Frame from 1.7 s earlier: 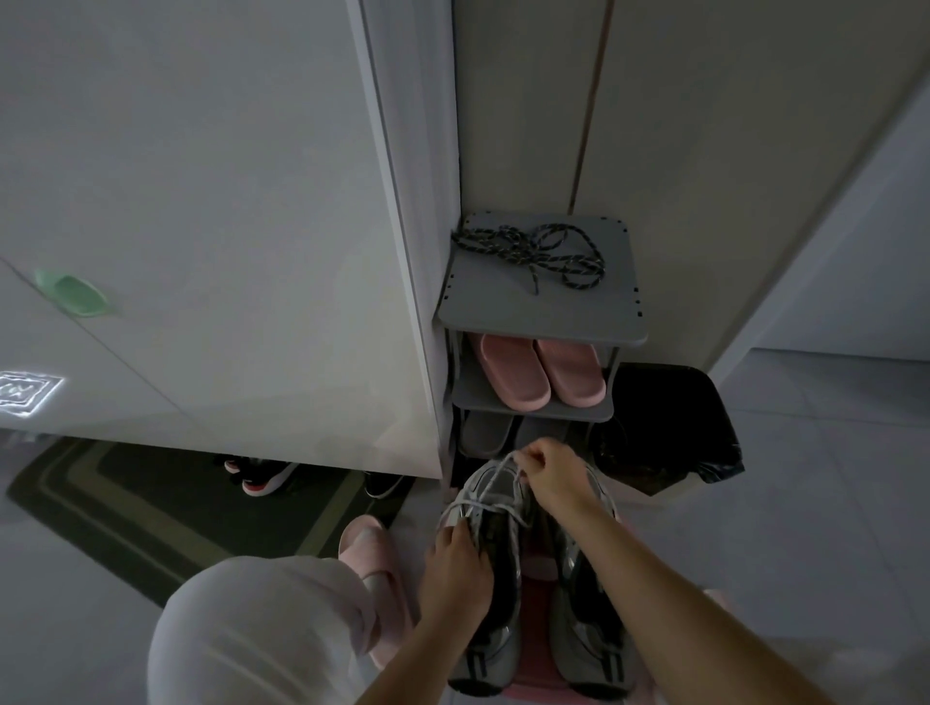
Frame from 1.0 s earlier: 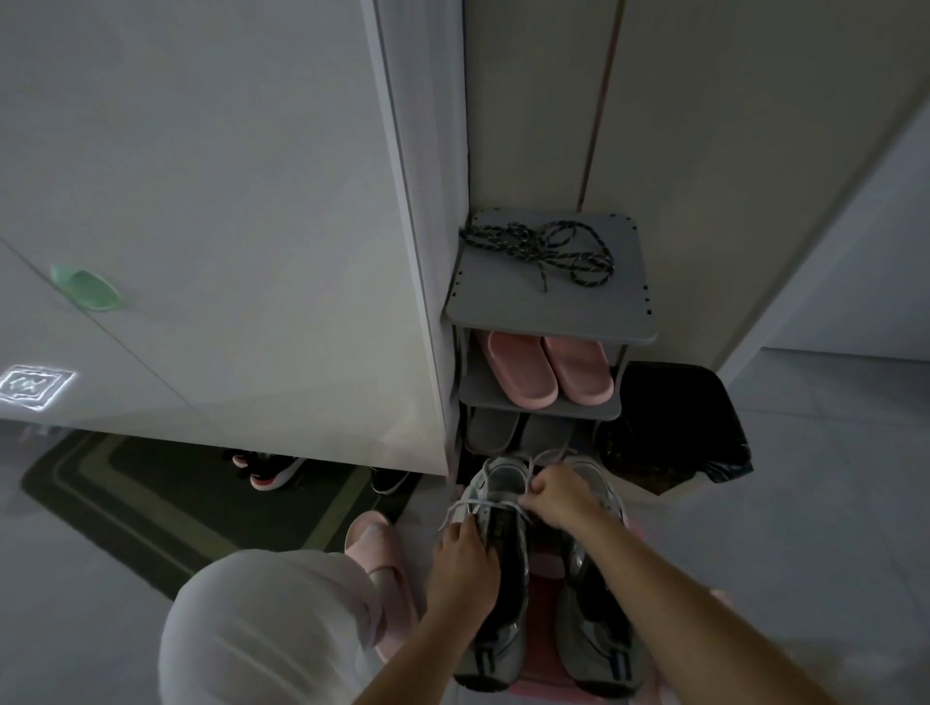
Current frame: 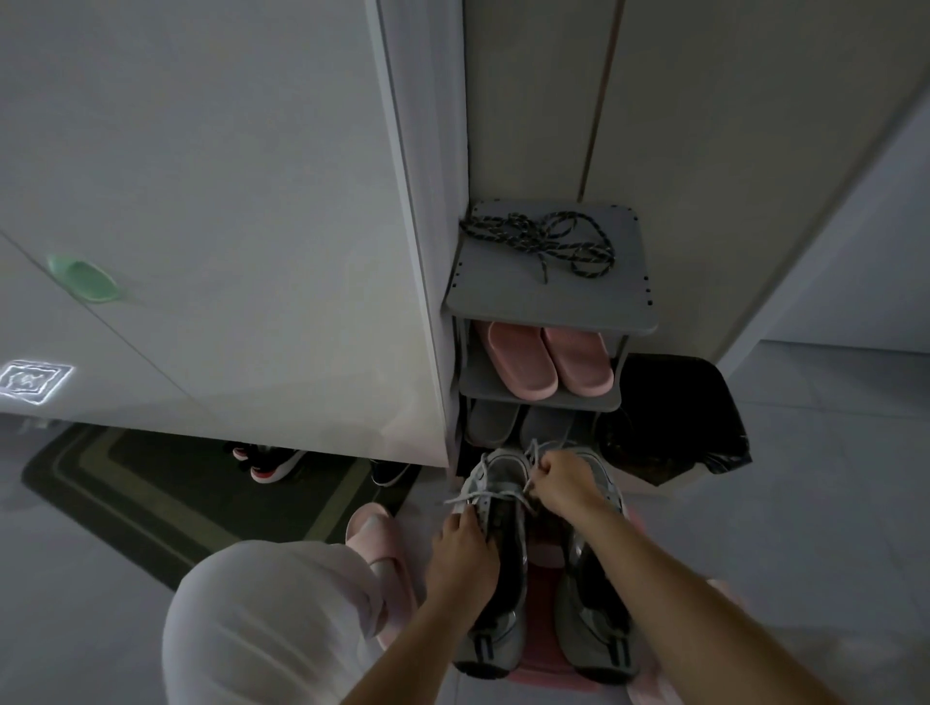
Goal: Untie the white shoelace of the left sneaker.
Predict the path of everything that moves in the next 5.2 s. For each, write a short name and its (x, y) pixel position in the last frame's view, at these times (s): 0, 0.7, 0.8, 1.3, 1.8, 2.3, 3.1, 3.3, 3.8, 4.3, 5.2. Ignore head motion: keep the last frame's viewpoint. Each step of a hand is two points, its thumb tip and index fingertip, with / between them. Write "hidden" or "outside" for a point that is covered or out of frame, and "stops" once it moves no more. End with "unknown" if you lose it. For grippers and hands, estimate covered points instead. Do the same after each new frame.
white shoelace: (509, 487) (523, 482) (529, 474) (504, 477) (480, 450) (499, 486) (503, 455) (504, 471) (466, 447) (481, 468) (473, 380)
left hand: (482, 527)/(476, 502) (482, 524)/(472, 501) (483, 524)/(473, 502) (485, 490)/(487, 497) (460, 370)/(462, 379) (480, 486)/(483, 480) (494, 420)/(503, 423) (491, 480)/(497, 475) (452, 405)/(450, 427) (476, 450)/(462, 465) (460, 356)/(464, 371)
right hand: (534, 467)/(542, 483) (540, 465)/(542, 478) (563, 450)/(558, 459) (491, 537)/(512, 544) (510, 544)/(522, 550) (513, 543)/(523, 549) (512, 548)/(524, 554) (517, 548)/(522, 554) (515, 548)/(525, 552) (510, 548)/(519, 555) (526, 550)/(524, 554)

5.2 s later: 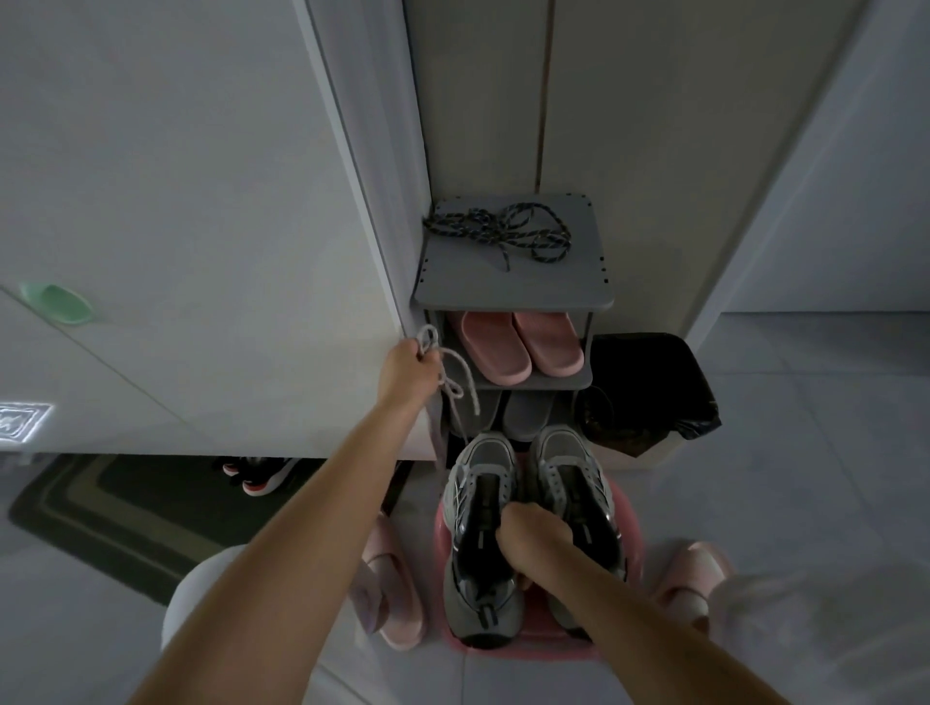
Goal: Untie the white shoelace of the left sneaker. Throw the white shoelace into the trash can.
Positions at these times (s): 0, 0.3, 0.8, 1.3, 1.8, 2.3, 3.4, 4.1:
white shoelace: (448, 369) (460, 363) (437, 284) (595, 361) (690, 298) (611, 400) stops
gray patterned shoelace: (529, 231) (529, 231) (529, 231) (529, 231) (529, 231) (529, 231) (517, 176) (547, 115)
left hand: (432, 346)/(436, 359) (457, 345)/(449, 354) (397, 258)/(398, 272) (612, 347)/(597, 351) (710, 260)/(688, 262) (512, 436)/(506, 453) (486, 165)/(489, 178) (510, 155)/(509, 156)
right hand: (511, 525)/(511, 530) (487, 447)/(517, 468) (536, 405)/(548, 416) (596, 307)/(587, 309) (694, 279)/(699, 293) (674, 315)/(689, 309) (529, 156)/(532, 165) (589, 94)/(575, 110)

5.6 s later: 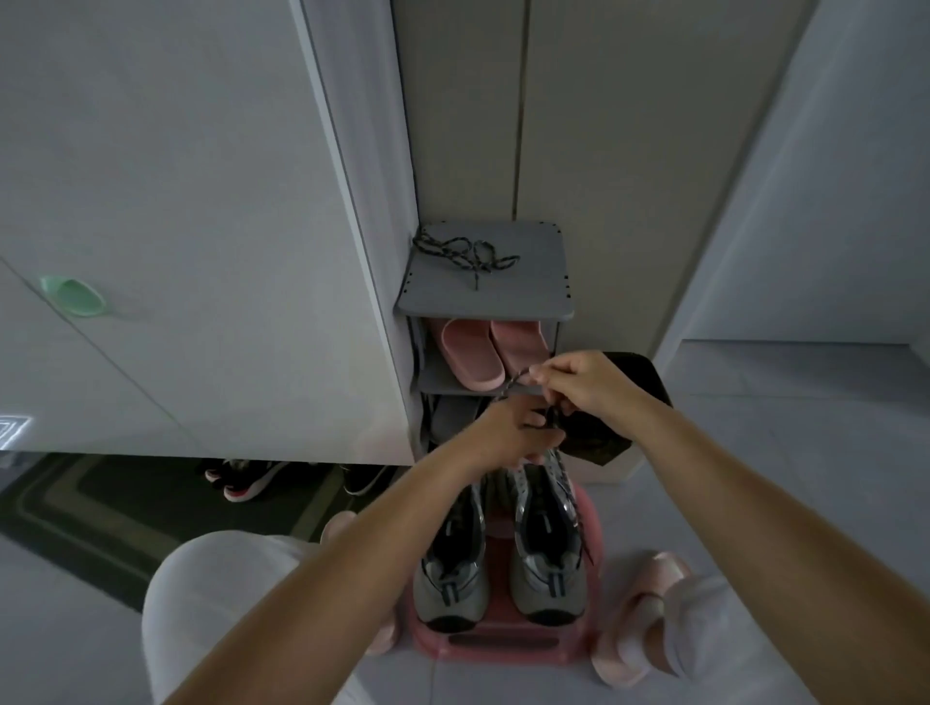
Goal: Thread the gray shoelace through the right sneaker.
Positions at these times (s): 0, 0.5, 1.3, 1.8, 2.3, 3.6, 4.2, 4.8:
gray patterned shoelace: (546, 407) (532, 418) (549, 435) (554, 449) (546, 469) (483, 466) (527, 468) (475, 470)
left hand: (561, 433)/(560, 418) (498, 360)/(508, 372) (532, 508)/(519, 470) (541, 485)/(538, 472) (531, 473)/(530, 468) (390, 473)/(399, 484) (496, 455)/(503, 457) (395, 466)/(395, 471)
right hand: (531, 371)/(530, 388) (554, 467)/(566, 480) (566, 458)/(567, 452) (551, 464)/(556, 460) (533, 463)/(547, 472) (552, 486)/(551, 493) (557, 484)/(553, 487) (559, 487)/(558, 501)

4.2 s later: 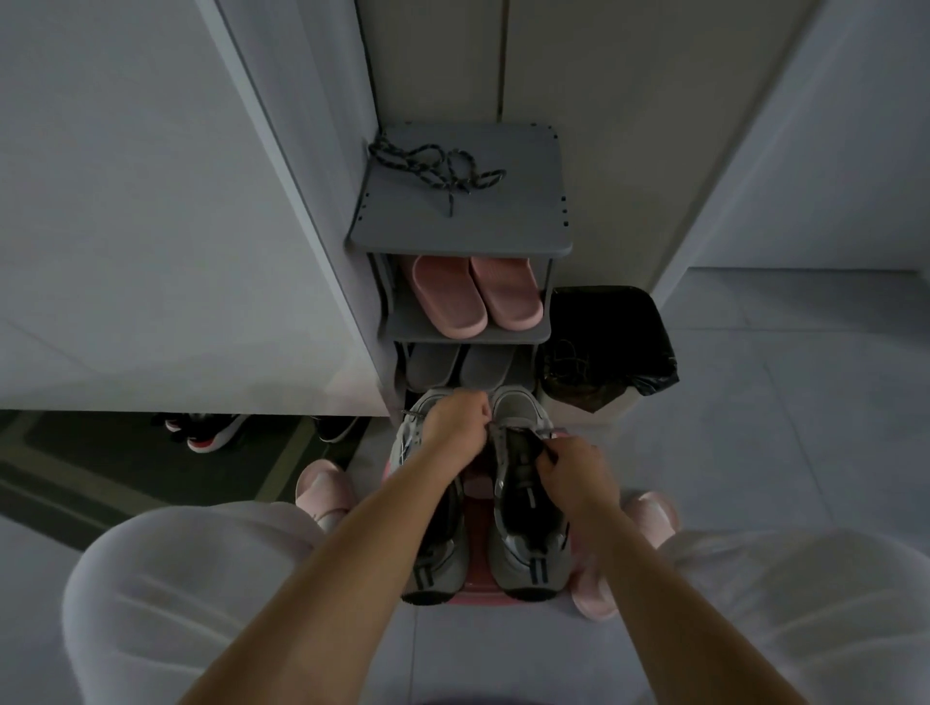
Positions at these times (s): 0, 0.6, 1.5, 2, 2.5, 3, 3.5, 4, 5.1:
gray patterned shoelace: (511, 426) (454, 426) (513, 426) (514, 429) (508, 429) (526, 359) (516, 353) (519, 337) (484, 399)
left hand: (477, 414)/(485, 415) (362, 427)/(364, 431) (500, 426)/(498, 421) (480, 435)/(483, 429) (470, 453)/(479, 459) (494, 352)/(493, 370) (465, 409)/(473, 410) (492, 332)/(494, 348) (485, 396)/(487, 404)
right hand: (545, 446)/(540, 447) (547, 449)/(546, 464) (510, 417)/(540, 434) (519, 442)/(533, 437) (514, 422)/(535, 428) (518, 335)/(519, 338) (539, 293)/(542, 307) (505, 284)/(506, 285) (484, 409)/(487, 410)

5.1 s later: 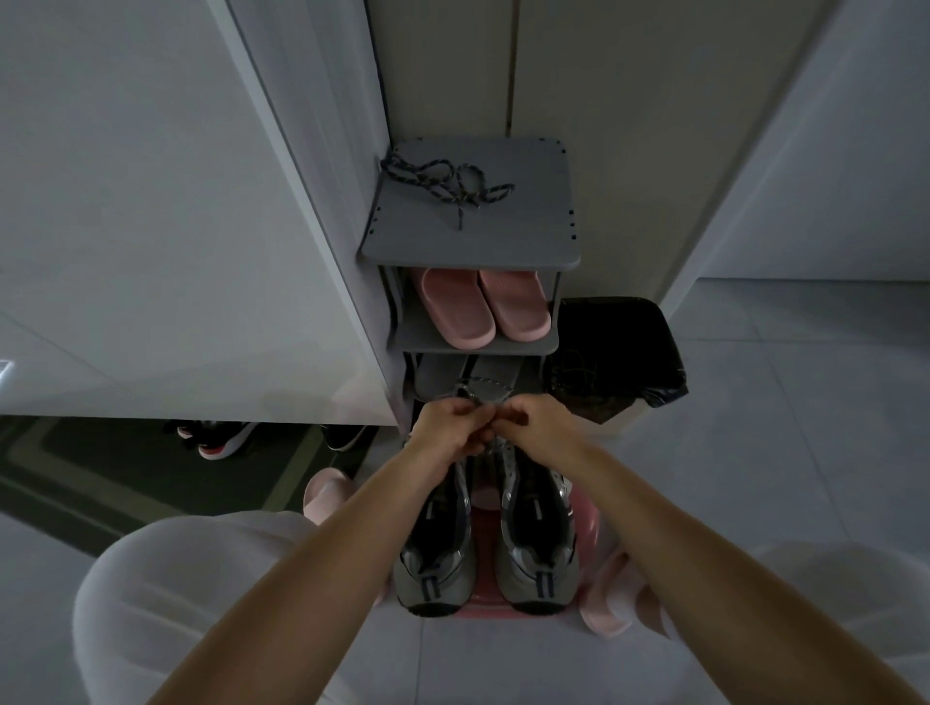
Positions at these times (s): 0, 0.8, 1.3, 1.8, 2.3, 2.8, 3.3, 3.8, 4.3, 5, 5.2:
gray patterned shoelace: (491, 410) (508, 435) (512, 435) (511, 436) (509, 436) (509, 439) (549, 444) (522, 426) (521, 432) (537, 439) (556, 437)
left hand: (492, 407)/(495, 415) (509, 432)/(503, 430) (507, 427)/(505, 428) (499, 432)/(496, 436) (511, 432)/(495, 439) (516, 450)/(507, 457) (511, 445)/(497, 452) (514, 447)/(509, 424) (518, 454)/(504, 438) (512, 451)/(505, 449) (511, 450)/(504, 441)
right hand: (491, 420)/(495, 420) (524, 437)/(522, 434) (525, 448)/(529, 438) (526, 448)/(528, 438) (527, 431)/(532, 425) (522, 438)/(517, 435) (598, 447)/(608, 453) (540, 414)/(550, 435) (523, 429)/(545, 428) (563, 436)/(567, 452) (642, 427)/(639, 435)

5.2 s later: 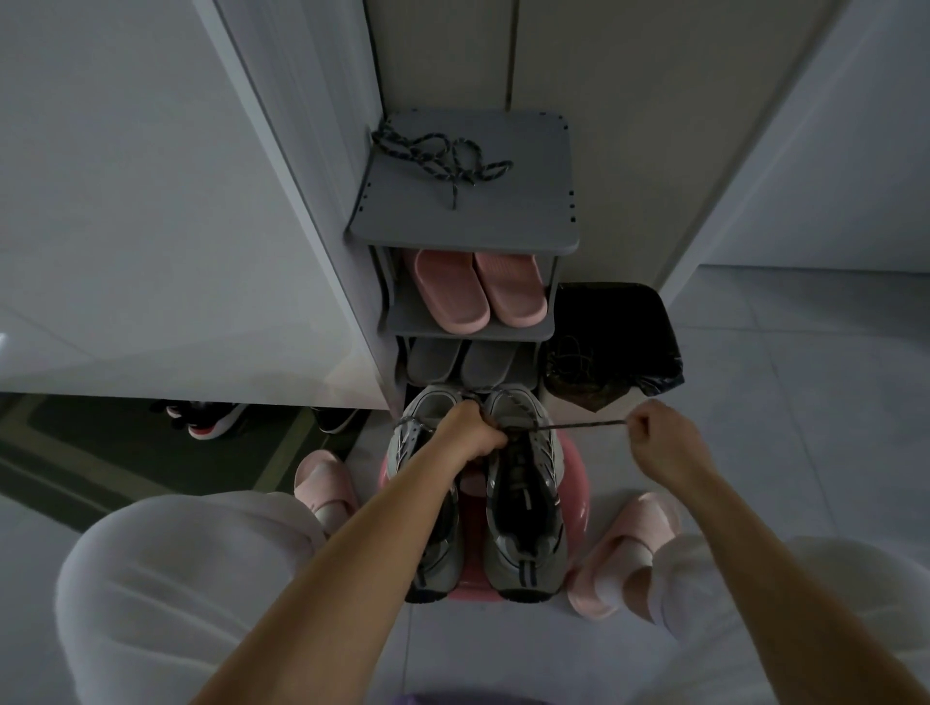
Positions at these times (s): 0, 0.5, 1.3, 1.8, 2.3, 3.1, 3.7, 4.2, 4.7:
gray patterned shoelace: (549, 426) (510, 416) (513, 417) (526, 418) (552, 418) (572, 408) (529, 432) (544, 431) (533, 429)
left hand: (502, 439)/(496, 429) (505, 437)/(494, 422) (508, 439)/(496, 433) (502, 436)/(487, 439) (488, 418)/(477, 427) (566, 428)/(565, 449) (538, 435)/(523, 466) (522, 442)/(523, 439) (527, 443)/(527, 430)
right hand: (637, 418)/(633, 426) (511, 425)/(522, 415) (528, 419)/(533, 412) (566, 404)/(567, 409) (596, 406)/(604, 414) (607, 366)/(598, 368) (533, 423)/(528, 440) (553, 431)/(547, 431) (546, 426)/(536, 430)

